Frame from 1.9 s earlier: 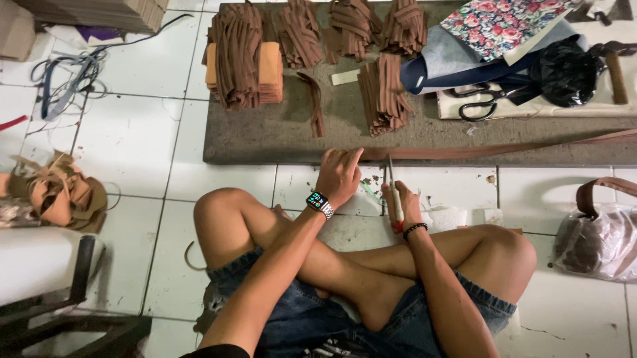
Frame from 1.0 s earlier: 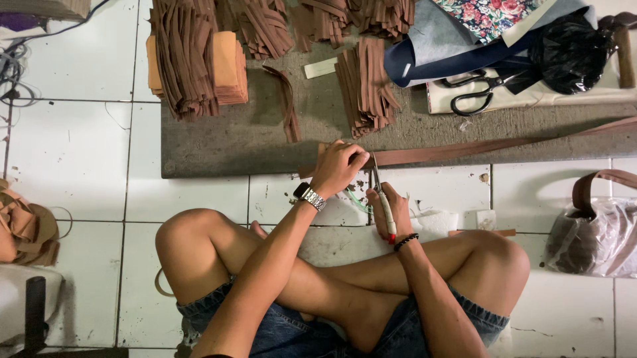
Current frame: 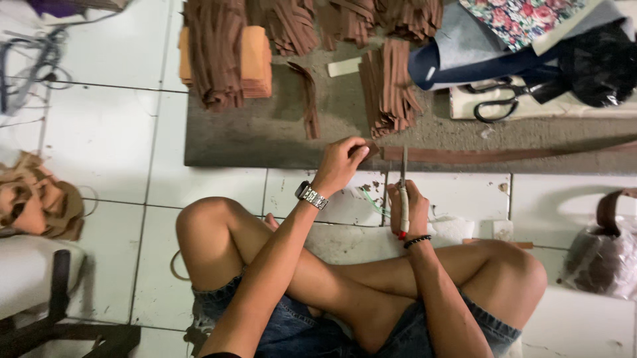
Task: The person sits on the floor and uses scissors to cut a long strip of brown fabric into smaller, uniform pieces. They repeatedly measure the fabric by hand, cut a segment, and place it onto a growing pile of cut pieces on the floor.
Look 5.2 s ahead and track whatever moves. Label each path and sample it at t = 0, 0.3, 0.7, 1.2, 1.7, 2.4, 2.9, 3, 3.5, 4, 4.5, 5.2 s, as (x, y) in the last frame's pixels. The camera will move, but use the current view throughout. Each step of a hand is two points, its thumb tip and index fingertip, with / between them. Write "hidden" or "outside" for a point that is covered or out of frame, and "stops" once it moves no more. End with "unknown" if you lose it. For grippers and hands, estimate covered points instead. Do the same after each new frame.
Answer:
red-and-white-handled scissors: (402, 199) (395, 198) (401, 194) (417, 211) (400, 218) stops
long brown fabric strip: (503, 155) (503, 155) (503, 155) (531, 157) (550, 161) (535, 161) (524, 158) (525, 157) (531, 171) (530, 175) (501, 180) (495, 183)
short brown fabric piece: (366, 152) (316, 112) hidden hidden hidden hidden hidden hidden hidden hidden hidden hidden
left hand: (368, 148)/(367, 145) (313, 84)/(310, 82) (348, 124)/(345, 97) (392, 185)/(401, 157) (369, 189)/(378, 163) (375, 170)/(370, 169) (359, 158)/(349, 162) (355, 158)/(343, 161) (343, 160)/(331, 163) (367, 199)/(371, 168) (364, 197)/(364, 166) (351, 197)/(362, 164)
right hand: (392, 188)/(395, 193) (387, 191)/(390, 193) (394, 186)/(399, 188) (408, 204)/(428, 211) (426, 198)/(435, 197) (451, 178)/(455, 159) (433, 168)/(440, 153) (427, 170)/(435, 153) (418, 187)/(431, 160) (411, 194)/(426, 159) (410, 197)/(427, 161) (405, 194)/(420, 161)

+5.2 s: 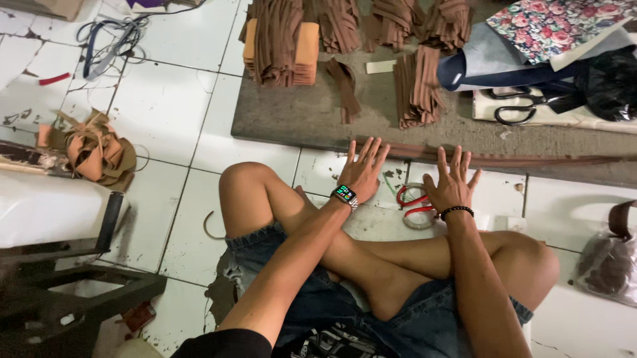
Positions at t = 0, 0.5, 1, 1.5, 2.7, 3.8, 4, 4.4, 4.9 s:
red-and-white-handled scissors: (417, 204) (417, 204) (417, 204) (417, 204) (422, 207) (434, 198) (516, 160) (496, 161) (422, 199)
right hand: (425, 177)/(441, 148) (423, 178)/(440, 148) (424, 177)/(441, 148) (425, 179)/(442, 148) (420, 199)/(449, 202) (423, 180)/(418, 196) (525, 142)/(514, 150) (492, 149)/(485, 157) (407, 191)/(410, 201)

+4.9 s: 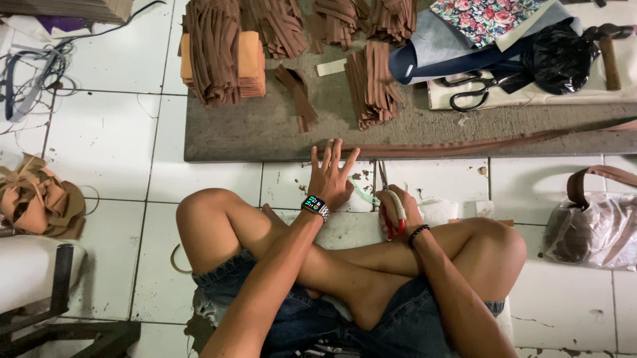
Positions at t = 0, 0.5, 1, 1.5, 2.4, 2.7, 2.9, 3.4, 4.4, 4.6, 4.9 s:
red-and-white-handled scissors: (389, 201) (387, 200) (386, 196) (386, 195) (384, 186) (383, 185) (383, 180) (383, 182) (368, 210) (367, 214) (370, 206)
long brown fabric strip: (478, 147) (478, 147) (478, 147) (478, 147) (457, 112) (454, 111) (455, 113) (475, 118) (495, 137) (493, 142) (522, 146)
short brown fabric piece: hidden hidden hidden hidden hidden hidden hidden (318, 166) (297, 93) stops
left hand: (347, 183)/(358, 149) (347, 180)/(357, 148) (346, 178)/(357, 149) (347, 177)/(358, 149) (369, 143)/(367, 145) (369, 145)/(368, 147) (370, 146)/(368, 149) (370, 144)/(367, 147) (396, 175)/(403, 152) (395, 180)/(389, 149) (368, 179)/(369, 154)
right hand: (374, 196)/(378, 205) (372, 193)/(378, 206) (373, 185)/(380, 194) (382, 184)/(385, 191) (376, 182)/(379, 185) (375, 180)/(378, 186) (371, 176)/(376, 184) (375, 176)/(378, 182) (367, 210)/(370, 203) (368, 219)/(366, 204) (408, 176)/(420, 145)

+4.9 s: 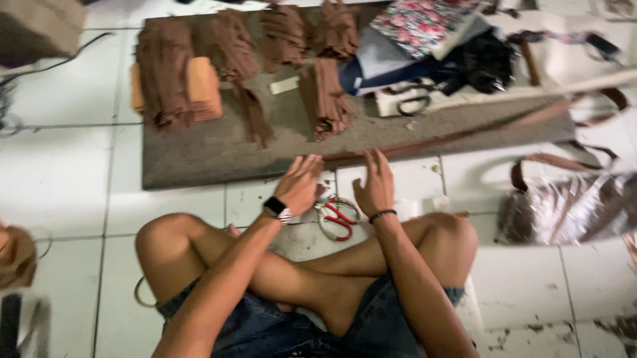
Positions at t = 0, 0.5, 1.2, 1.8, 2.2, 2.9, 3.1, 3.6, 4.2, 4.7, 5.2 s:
red-and-white-handled scissors: (335, 214) (335, 214) (335, 214) (335, 214) (335, 214) (335, 214) (335, 214) (335, 214) (335, 214) (325, 213) (358, 208)
long brown fabric strip: (448, 140) (431, 139) (411, 142) (411, 143) (415, 143) stops
left hand: (324, 188)/(322, 163) (298, 192)/(294, 166) (308, 191)/(300, 162) (305, 190)/(302, 161) (304, 190)/(302, 162) (303, 189)/(301, 160) (303, 189)/(301, 160) (297, 193)/(301, 162) (298, 192)/(301, 162) (302, 190)/(304, 161) (307, 184)/(305, 163)
right hand: (361, 180)/(366, 149) (344, 187)/(346, 155) (335, 191)/(332, 157) (339, 191)/(339, 157) (348, 185)/(353, 152) (343, 181)/(339, 154) (341, 180)/(339, 151) (342, 182)/(340, 151) (342, 185)/(340, 152) (325, 222)/(320, 199) (347, 212)/(349, 196)

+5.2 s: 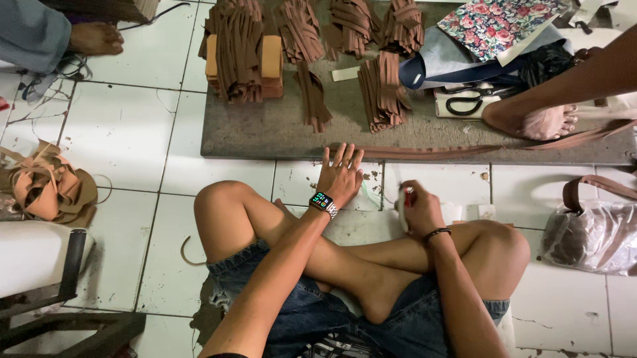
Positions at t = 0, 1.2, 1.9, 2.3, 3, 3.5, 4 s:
red-and-white-handled scissors: (409, 202) (396, 197) (394, 195) (395, 192) (396, 178) stops
long brown fabric strip: (480, 149) (480, 149) (480, 149) (484, 140) (477, 129) (474, 130) (472, 133)
left hand: (362, 170)/(363, 150) (353, 174)/(360, 147) (359, 166)/(361, 144) (386, 142)/(381, 143) stops
right hand: (397, 204)/(401, 189) (383, 180)/(388, 196) (381, 179)/(387, 193) (384, 181)/(390, 195) (383, 169)/(386, 182) stops

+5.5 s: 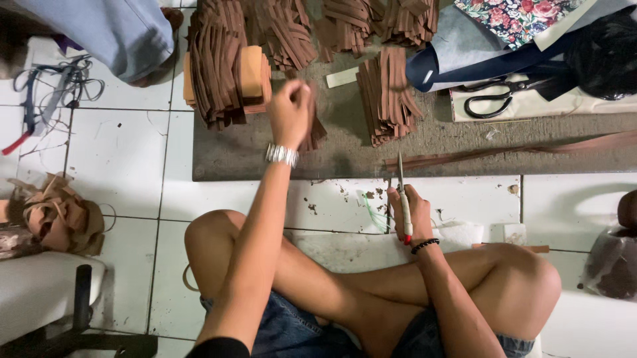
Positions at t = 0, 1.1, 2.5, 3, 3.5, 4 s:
red-and-white-handled scissors: (402, 202) (376, 219) stops
long brown fabric strip: (508, 150) (560, 152) (504, 158) (492, 158) (499, 161) (499, 163)
short brown fabric piece: (311, 111) (296, 104) stops
left hand: (308, 87)/(305, 84) (406, 173)/(398, 162) (336, 174)/(336, 162) (366, 200)/(358, 169) stops
right hand: (389, 190)/(398, 203) (425, 185)/(426, 183) (395, 193)/(401, 162) (403, 192)/(409, 164) (400, 190)/(410, 161) (402, 198)/(413, 166)

